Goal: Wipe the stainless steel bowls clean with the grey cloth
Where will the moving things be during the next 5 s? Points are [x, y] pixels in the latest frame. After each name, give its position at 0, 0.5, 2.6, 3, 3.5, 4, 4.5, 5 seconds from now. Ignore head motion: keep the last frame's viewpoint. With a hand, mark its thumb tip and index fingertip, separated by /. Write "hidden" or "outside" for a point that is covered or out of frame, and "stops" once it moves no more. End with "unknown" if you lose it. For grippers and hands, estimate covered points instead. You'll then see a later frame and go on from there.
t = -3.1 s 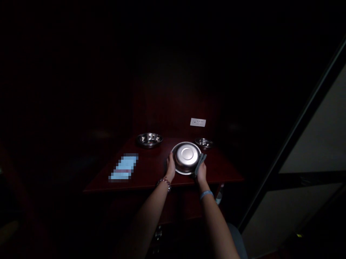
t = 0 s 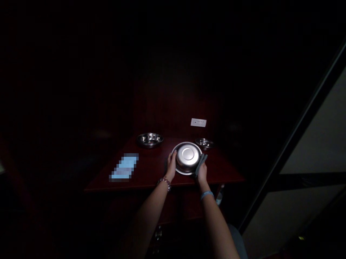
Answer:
grey cloth: [201, 163] [201, 163] [200, 164] [204, 163] [192, 156] [184, 156] [191, 155] [194, 162]

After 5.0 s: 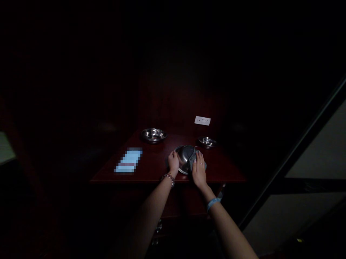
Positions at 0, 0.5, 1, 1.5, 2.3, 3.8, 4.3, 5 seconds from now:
grey cloth: [197, 160] [190, 158] [189, 155] [191, 158] [190, 157] [190, 156] [188, 158] [194, 159]
left hand: [175, 151]/[179, 154] [176, 151]/[179, 154] [176, 151]/[179, 153] [175, 151]/[177, 155] [176, 150]/[178, 153] [176, 150]/[175, 146] [175, 150]/[181, 150] [184, 153]/[186, 154]
right hand: [195, 162]/[196, 153] [183, 160]/[184, 150] [181, 156]/[182, 147] [183, 159]/[184, 149] [182, 161]/[180, 151] [184, 162]/[180, 151] [178, 164]/[179, 151] [192, 166]/[192, 149]

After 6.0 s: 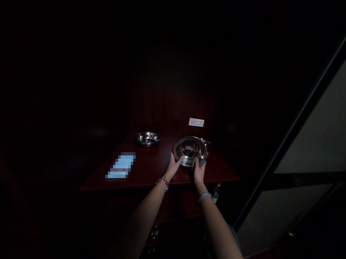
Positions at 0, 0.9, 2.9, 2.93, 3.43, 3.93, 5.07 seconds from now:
grey cloth: [198, 163] [196, 161] [191, 161] stops
left hand: [185, 156]/[178, 149] [177, 154]/[178, 155] [179, 156]/[180, 157] [179, 156]/[180, 157] [179, 156]/[180, 158] [180, 157]/[181, 157] [176, 154]/[177, 155]
right hand: [198, 159]/[203, 155] [192, 160]/[194, 157] [193, 158]/[191, 157] [193, 159]/[191, 157] [192, 158]/[192, 155] [191, 159]/[189, 160] [193, 158]/[190, 158]

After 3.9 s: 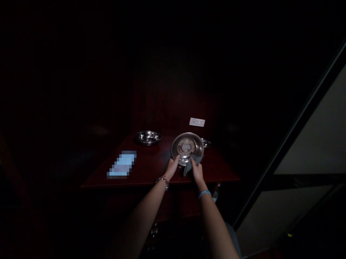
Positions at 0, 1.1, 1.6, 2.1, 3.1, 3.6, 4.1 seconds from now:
large stainless steel bowl: [187, 149] [187, 150] [180, 146] [186, 149] [191, 149] [189, 149] [187, 151]
grey cloth: [191, 163] [193, 161] [196, 157] [196, 157] [195, 161] stops
right hand: [191, 158]/[189, 160] [193, 158]/[191, 158] [193, 158]/[193, 155] [189, 158]/[192, 153] [195, 158]/[194, 157] stops

